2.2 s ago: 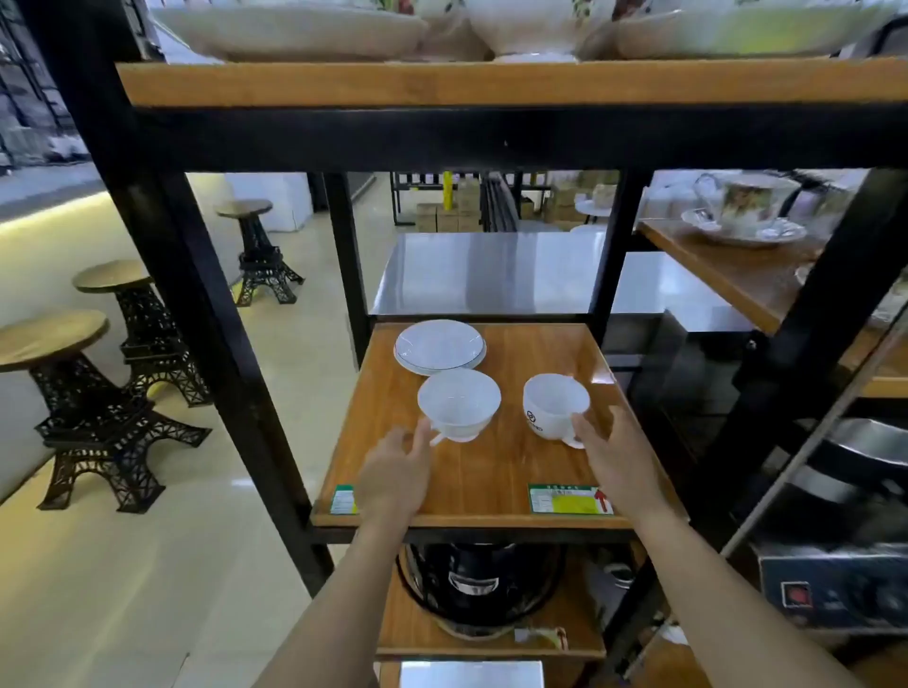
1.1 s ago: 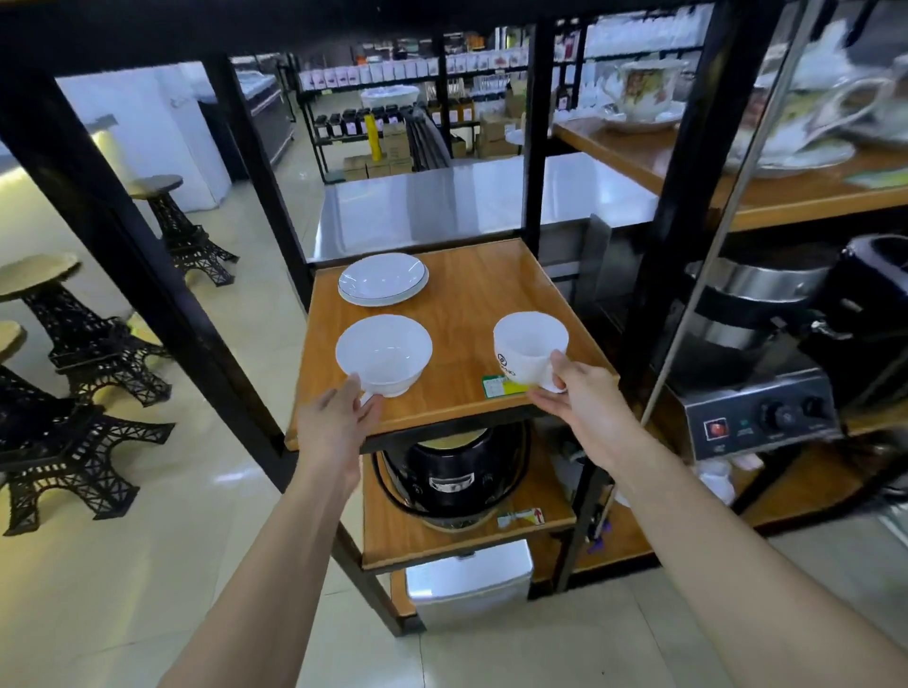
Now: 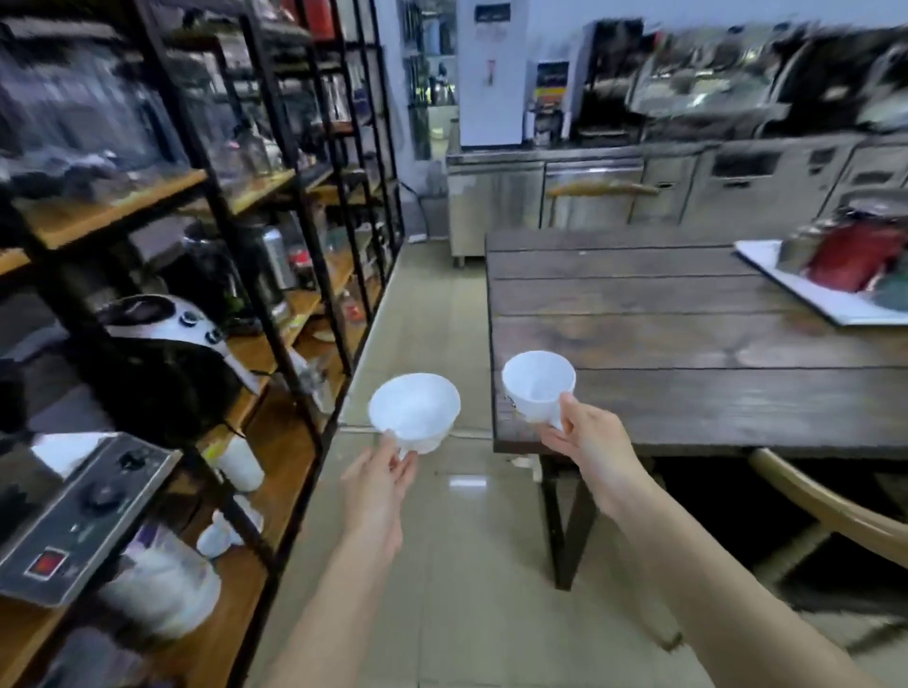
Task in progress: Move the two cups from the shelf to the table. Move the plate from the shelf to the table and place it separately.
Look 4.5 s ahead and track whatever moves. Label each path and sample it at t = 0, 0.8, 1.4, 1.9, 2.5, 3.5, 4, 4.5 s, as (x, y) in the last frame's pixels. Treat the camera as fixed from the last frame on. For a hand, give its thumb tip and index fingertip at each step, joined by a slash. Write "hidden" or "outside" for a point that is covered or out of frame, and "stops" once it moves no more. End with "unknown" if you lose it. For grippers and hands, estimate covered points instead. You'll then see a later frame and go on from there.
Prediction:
wide white teacup: (414, 410) (567, 336) (575, 329) stops
small white cup with logo: (539, 384) (659, 333) (661, 323) (653, 331) stops
left hand: (396, 434)/(402, 447) (565, 335)/(568, 339) (577, 330)/(584, 335) (589, 335)/(593, 349) (552, 324)/(526, 327) outside unknown
right hand: (561, 396)/(551, 420) (673, 341)/(676, 351) (670, 333)/(664, 337) (663, 337)/(659, 351) (624, 305)/(639, 286) outside outside outside

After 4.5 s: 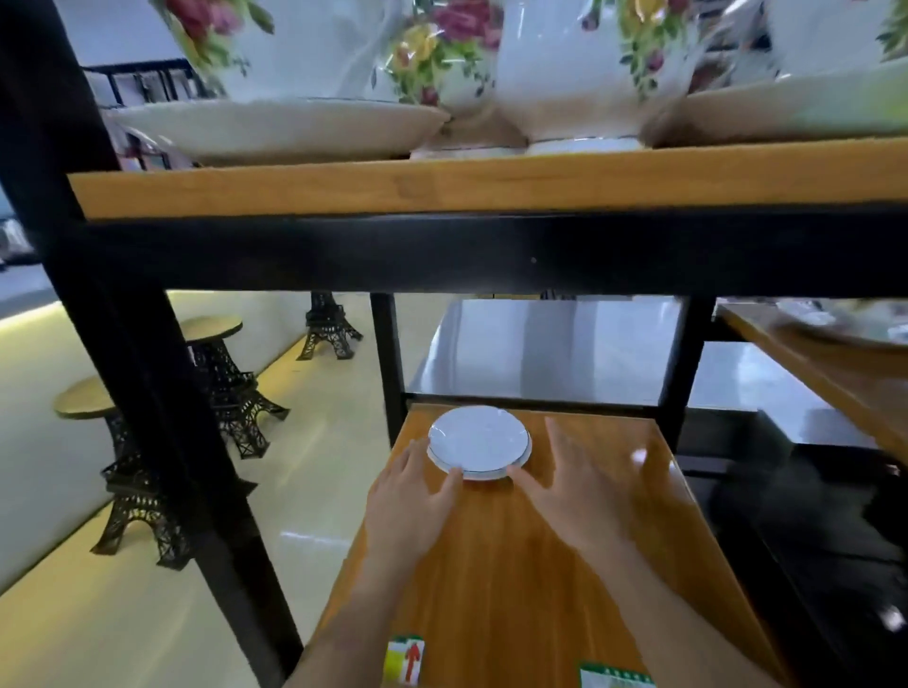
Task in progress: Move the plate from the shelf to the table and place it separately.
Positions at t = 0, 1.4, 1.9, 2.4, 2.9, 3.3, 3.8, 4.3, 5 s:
white saucer with dark rim: (478, 438) (489, 526) outside hidden hidden hidden hidden hidden hidden
plain white saucer: (481, 452) (489, 535) outside hidden hidden hidden hidden hidden hidden
left hand: (460, 459)/(431, 428) (465, 538)/(440, 505) outside unknown
right hand: (508, 460)/(554, 408) (506, 519)/(547, 481) outside unknown

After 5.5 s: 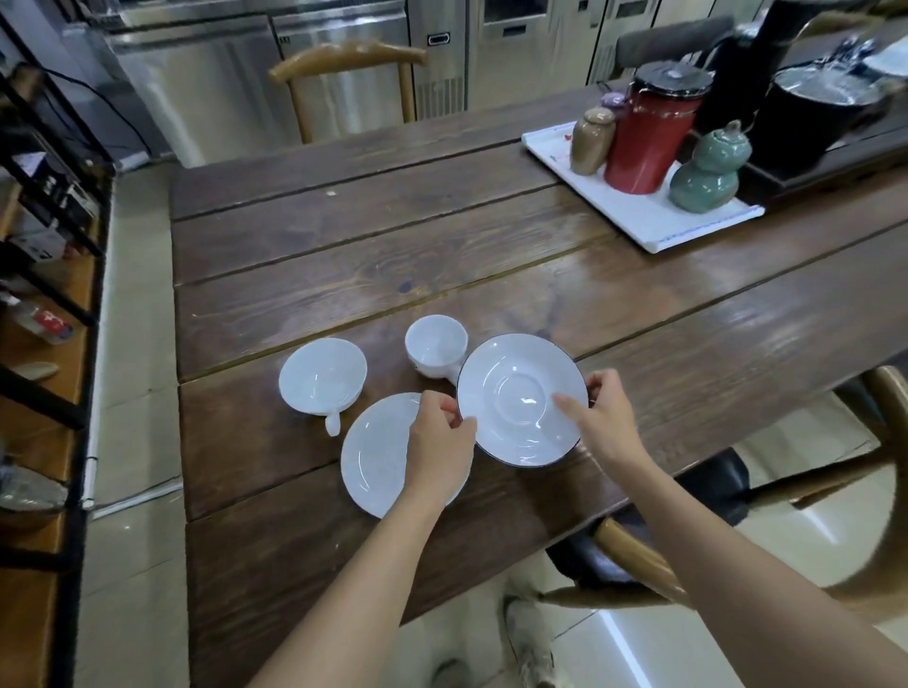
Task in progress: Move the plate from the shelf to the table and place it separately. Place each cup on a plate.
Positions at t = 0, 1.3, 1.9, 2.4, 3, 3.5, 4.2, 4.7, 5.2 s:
wide white teacup: (324, 377) (324, 377) (324, 377) (324, 377) (324, 377) (324, 377) (326, 376) (359, 391) (399, 438)
small white cup with logo: (437, 346) (437, 346) (443, 341) (536, 337) (548, 361) stops
white saucer with dark rim: (522, 399) (545, 387) stops
left hand: (470, 411)/(461, 403) (439, 364)/(388, 324) (457, 363)/(427, 329) (547, 370)/(513, 328) (548, 393)/(531, 339) (417, 334)/(384, 278) (328, 412)/(293, 364) (358, 427)/(319, 386) (404, 476)/(358, 432)
right hand: (554, 395)/(578, 388) (508, 335)/(505, 312) (458, 362)/(448, 324) (539, 367)/(545, 322) (573, 388)/(561, 345) (480, 348)/(466, 284) (327, 406)/(306, 337) (362, 425)/(347, 354) (419, 473)/(387, 398)

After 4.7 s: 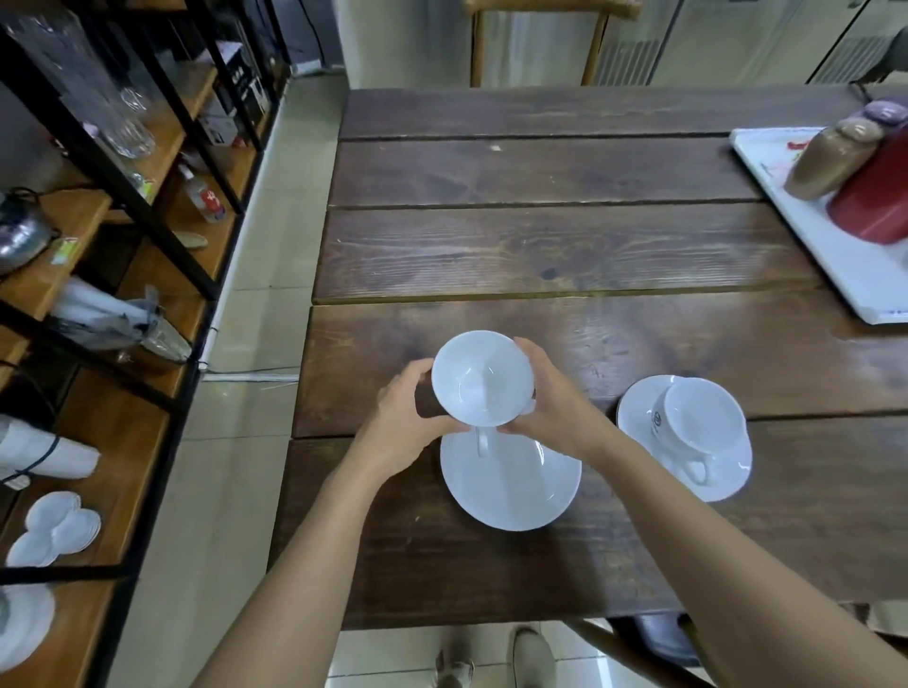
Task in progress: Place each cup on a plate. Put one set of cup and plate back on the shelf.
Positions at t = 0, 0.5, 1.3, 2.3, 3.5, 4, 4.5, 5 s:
wide white teacup: (482, 379) (507, 441) (508, 441) outside hidden hidden hidden hidden
plain white saucer: (511, 470) (511, 470) (511, 466) outside hidden hidden hidden hidden
left hand: (471, 416)/(443, 359) (503, 484)/(467, 419) (482, 445)/(467, 452) outside unknown
right hand: (480, 419)/(491, 343) (522, 490)/(519, 404) (545, 436)/(547, 442) outside unknown

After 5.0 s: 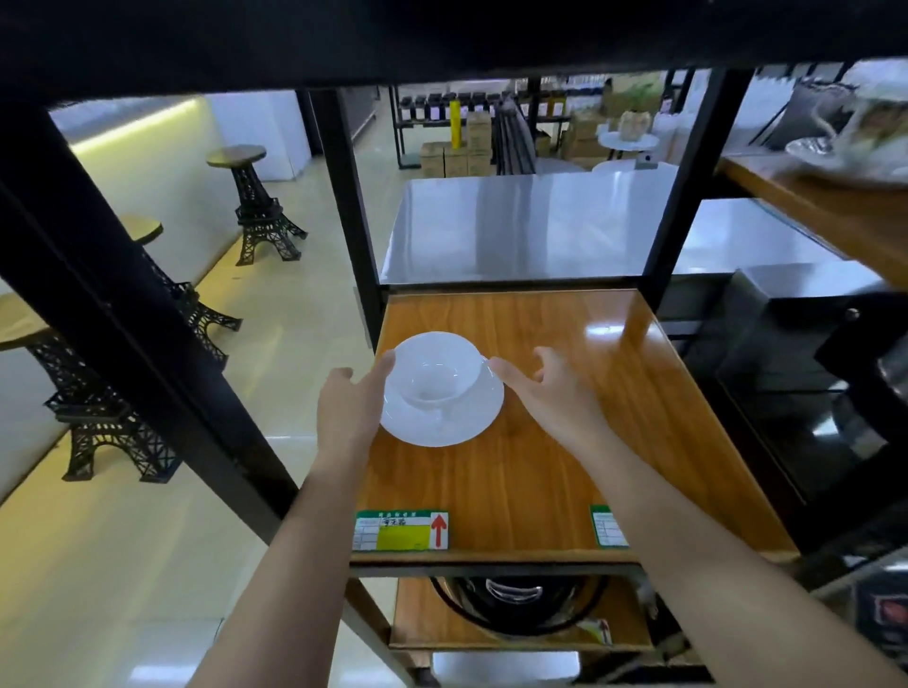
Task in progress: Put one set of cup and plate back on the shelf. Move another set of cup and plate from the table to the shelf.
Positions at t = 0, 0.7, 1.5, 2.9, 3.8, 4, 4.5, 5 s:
small white cup with logo: hidden hidden hidden hidden hidden hidden outside (641, 437)
white saucer with dark rim: hidden hidden hidden hidden hidden hidden outside (648, 464)
left hand: (387, 351)/(360, 372) (801, 676)/(698, 554) unknown
right hand: (490, 356)/(531, 343) outside unknown

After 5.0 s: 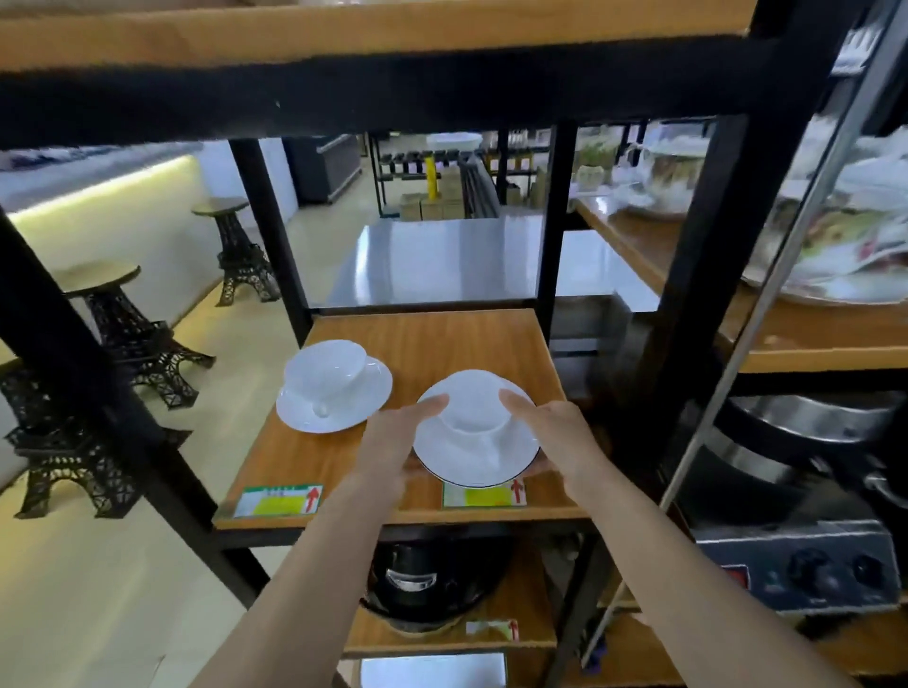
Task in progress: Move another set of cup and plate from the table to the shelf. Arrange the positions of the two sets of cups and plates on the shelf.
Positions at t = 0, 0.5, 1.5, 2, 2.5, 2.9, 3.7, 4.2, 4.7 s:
small white cup with logo: (474, 410) (473, 362) (473, 360) (476, 360) (476, 360) (476, 360) (476, 360) (476, 363) (467, 365)
white saucer with dark rim: (475, 430) (471, 377) (472, 376) (463, 369) (463, 369) (463, 369) (463, 369) (463, 372) (456, 375)
left hand: (450, 397)/(436, 407) (455, 346)/(438, 360) (462, 374)/(448, 339) (288, 343)/(284, 327) (290, 367)/(296, 360) (261, 367)/(247, 359) (429, 388)/(407, 382) (441, 397)/(421, 378) (431, 401)/(414, 381)
right hand: (501, 386)/(509, 410) (499, 344)/(517, 366) (511, 370)/(515, 336) (396, 352)/(405, 315) (350, 383)/(359, 345) (392, 355)/(399, 340) (519, 369)/(530, 366) (508, 383)/(521, 375) (497, 386)/(513, 375)

